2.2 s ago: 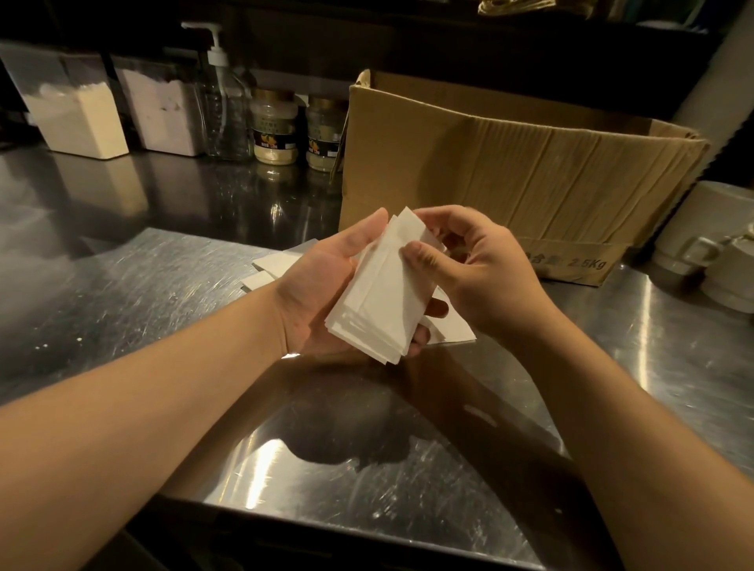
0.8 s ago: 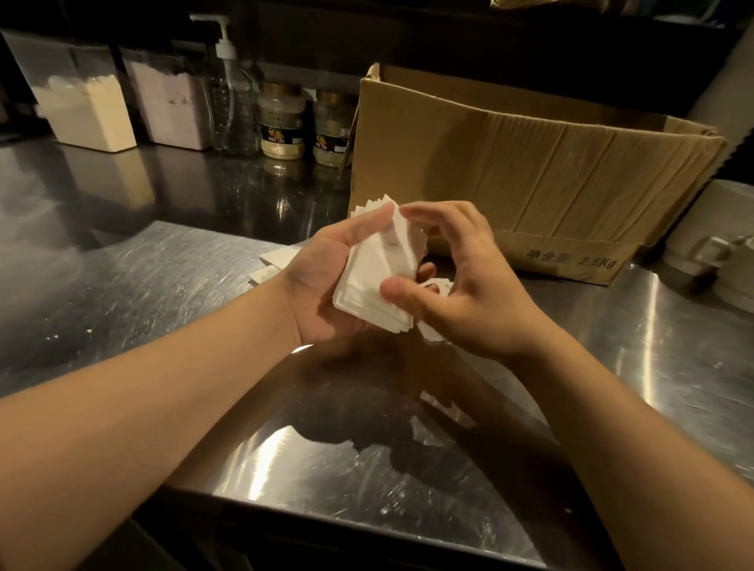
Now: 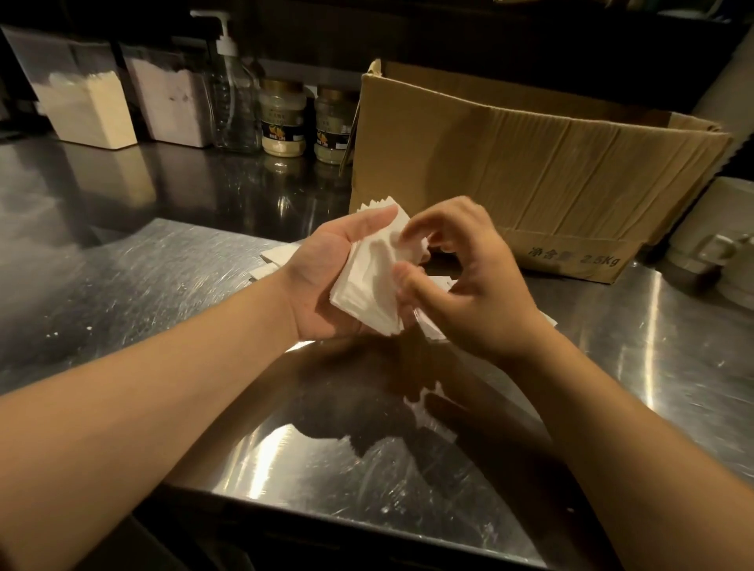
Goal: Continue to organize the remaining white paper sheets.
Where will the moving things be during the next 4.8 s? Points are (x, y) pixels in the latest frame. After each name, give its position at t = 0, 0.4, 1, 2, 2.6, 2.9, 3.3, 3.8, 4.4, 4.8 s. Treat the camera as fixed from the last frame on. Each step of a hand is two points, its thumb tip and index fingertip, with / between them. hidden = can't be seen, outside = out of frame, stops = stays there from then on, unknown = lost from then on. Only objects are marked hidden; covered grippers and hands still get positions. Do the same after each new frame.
thick stack of white paper sheets: (375, 271) (385, 293) (448, 326) (442, 331) (447, 338) (447, 335) (450, 331) (446, 335) (437, 272) (404, 126)
left hand: (401, 220)/(430, 249) (405, 223)/(441, 267) (437, 354)/(431, 284) (437, 348)/(432, 308) (445, 353)/(439, 310) (448, 349)/(442, 304) (449, 360)/(442, 308) (444, 336)/(432, 318) (427, 296)/(413, 277) (393, 194)/(391, 167)
right hand: (394, 264)/(400, 238) (413, 271)/(412, 249) (455, 343)/(461, 290) (456, 354)/(459, 309) (454, 340)/(473, 266) (431, 352)/(455, 266) (447, 351)/(474, 259) (459, 345)/(459, 308) (453, 274)/(453, 242) (406, 116)/(409, 118)

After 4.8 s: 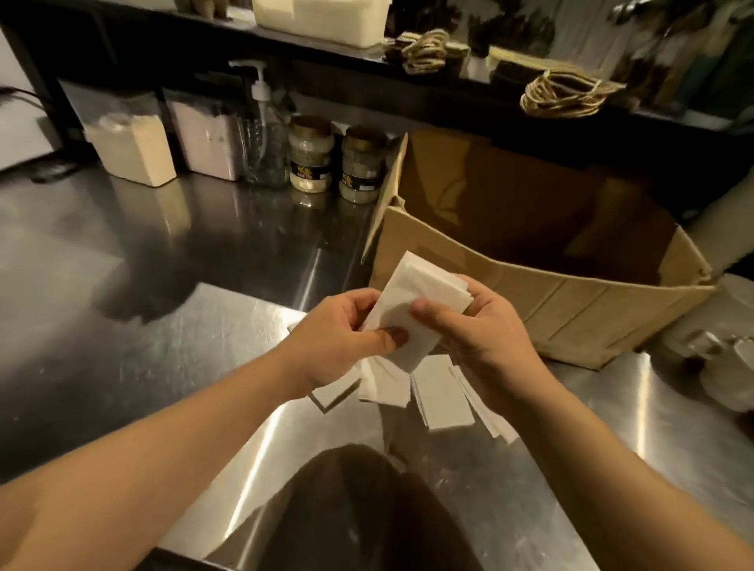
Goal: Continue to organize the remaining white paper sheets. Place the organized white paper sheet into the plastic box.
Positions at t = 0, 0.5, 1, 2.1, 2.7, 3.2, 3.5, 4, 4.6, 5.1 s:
thick stack of white paper sheets: (415, 308) (381, 75) outside outside outside outside outside hidden hidden hidden
left hand: (403, 334)/(403, 309) (374, 136)/(380, 108) outside outside outside outside outside outside/(377, 31) (384, 305)/(369, 307) (398, 353)/(381, 318)
right hand: (416, 308)/(421, 279) (375, 54)/(380, 51) outside outside outside outside outside outside/(406, 2) (398, 295)/(409, 303) (402, 386)/(399, 355)

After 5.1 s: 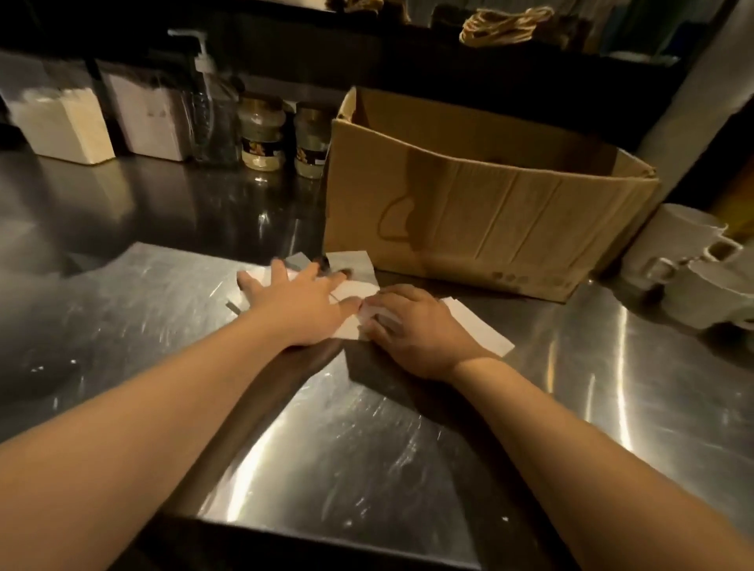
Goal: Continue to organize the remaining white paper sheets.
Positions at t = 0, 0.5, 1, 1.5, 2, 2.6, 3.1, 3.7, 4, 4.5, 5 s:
single white paper sheet: (357, 293) (357, 293) (357, 293) (366, 300) (371, 306) (378, 281) (370, 310) (345, 263) (338, 262) stops
left hand: (361, 294)/(342, 267) (369, 302)/(354, 279) (379, 304)/(352, 274) (380, 314)/(381, 266) (378, 298)/(377, 283) (387, 277)/(375, 280) (388, 298)/(394, 306) (333, 222)/(376, 254) (334, 219)/(370, 248) (337, 225)/(372, 253) (335, 226)/(370, 252)
right hand: (366, 319)/(362, 294) (385, 276)/(383, 281) (393, 305)/(392, 298) (373, 307)/(391, 312) (381, 292)/(381, 296) (394, 272)/(390, 270) (385, 281)/(382, 284) (402, 322)/(384, 305) (400, 333)/(398, 322) (400, 333)/(393, 321) (398, 309)/(396, 309)

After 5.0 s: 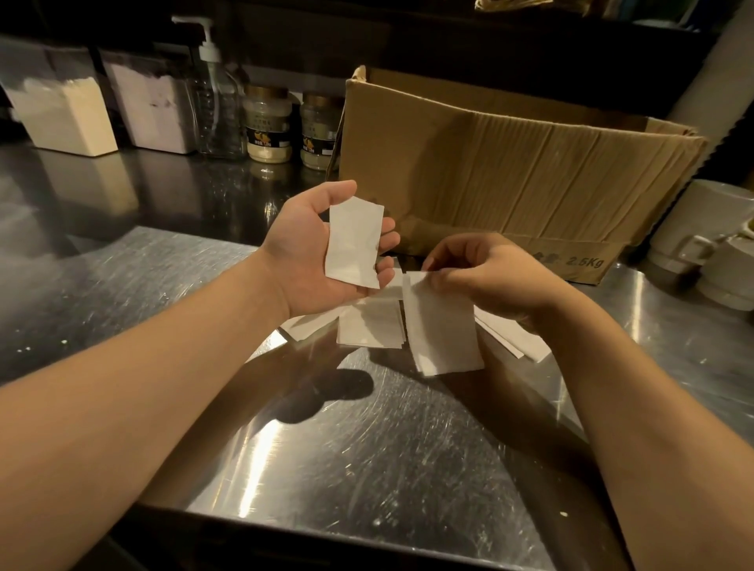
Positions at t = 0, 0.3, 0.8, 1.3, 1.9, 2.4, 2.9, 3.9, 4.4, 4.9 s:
small bunch of white paper sheets: (442, 324) (405, 282) (394, 278) (352, 229) (323, 212) (320, 208) (317, 209) (308, 198) (301, 191) (306, 196)
small bunch of white paper sheets: (307, 324) (307, 324) (307, 324) (307, 324) (307, 324) (307, 324) (307, 324) (307, 324) (307, 324) (321, 331)
single white paper sheet: hidden hidden hidden hidden (342, 276) (321, 291) (333, 308) (334, 323) (342, 322) (329, 331)
left hand: (353, 189)/(389, 221) (378, 212)/(406, 238) (405, 224)/(428, 252) (347, 174)/(389, 211) (311, 154)/(359, 186) (307, 150)/(358, 180) (309, 150)/(359, 181) (298, 141)/(349, 171) (293, 137)/(343, 167) (300, 141)/(349, 170)
right hand: (423, 281)/(421, 281) (427, 247)/(424, 252) (420, 234)/(417, 232) (408, 254)/(405, 242) (339, 300)/(337, 301) (322, 309)/(327, 270) (318, 325)/(315, 298) (330, 290)/(325, 306) (335, 281)/(332, 297) (301, 316)/(326, 289)

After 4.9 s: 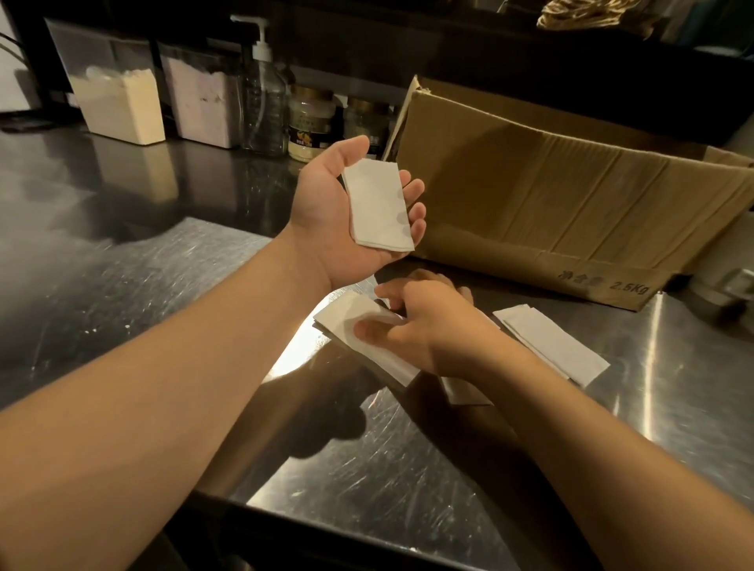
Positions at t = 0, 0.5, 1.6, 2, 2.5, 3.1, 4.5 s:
small bunch of white paper sheets: (368, 337) (411, 340) (442, 277) (428, 284) (424, 295) (432, 272) (409, 250)
single white paper sheet: (375, 337) (410, 340) (437, 276) (423, 283) (419, 295) (427, 271) (405, 249)
small bunch of white paper sheets: (553, 344) (553, 344) (553, 344) (553, 344) (553, 344) (553, 344) (494, 330)
left hand: (368, 149)/(408, 179) (373, 157)/(411, 186) (453, 215)/(477, 256) (453, 253)/(462, 257) (457, 262)/(462, 269) (456, 245)/(474, 265) (423, 207)/(448, 228)
right hand: (350, 320)/(370, 294) (385, 328)/(387, 305) (444, 263)/(459, 247) (440, 254)/(448, 247) (435, 264)/(448, 262) (501, 285)/(489, 280) (444, 298)/(466, 277)

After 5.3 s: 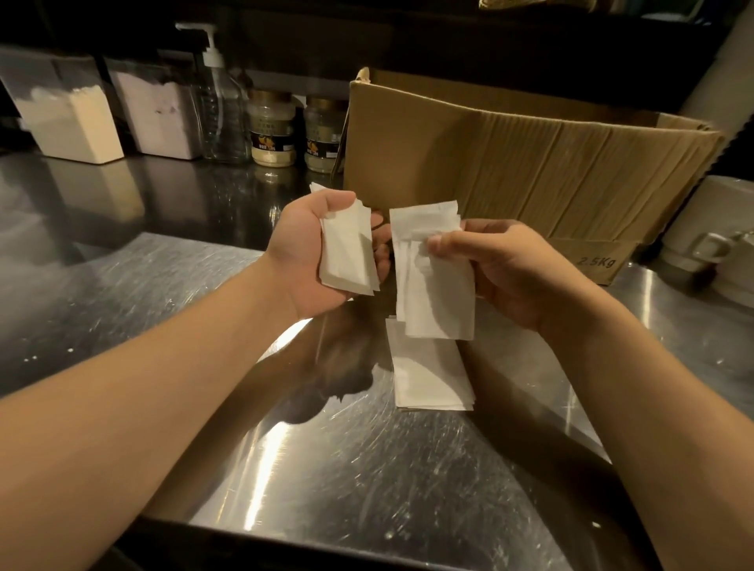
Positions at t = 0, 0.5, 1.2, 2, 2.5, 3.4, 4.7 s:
small bunch of white paper sheets: (432, 271) (392, 273) (382, 277) (385, 276) (366, 253) (366, 255) hidden
small bunch of white paper sheets: (430, 367) (430, 367) (430, 367) (430, 367) (429, 364) (400, 300) (406, 263)
left hand: (357, 203)/(385, 218) (357, 180)/(420, 233) (381, 201)/(413, 237) (410, 219)/(432, 254) (386, 208)/(411, 236) (401, 229)/(413, 245) (409, 276)/(391, 265)
right hand: (423, 248)/(424, 245) (394, 246)/(398, 243) (390, 246)/(403, 246) (415, 230)/(419, 227) (398, 342)/(402, 316) (418, 260)/(406, 264) (429, 253)/(434, 243)

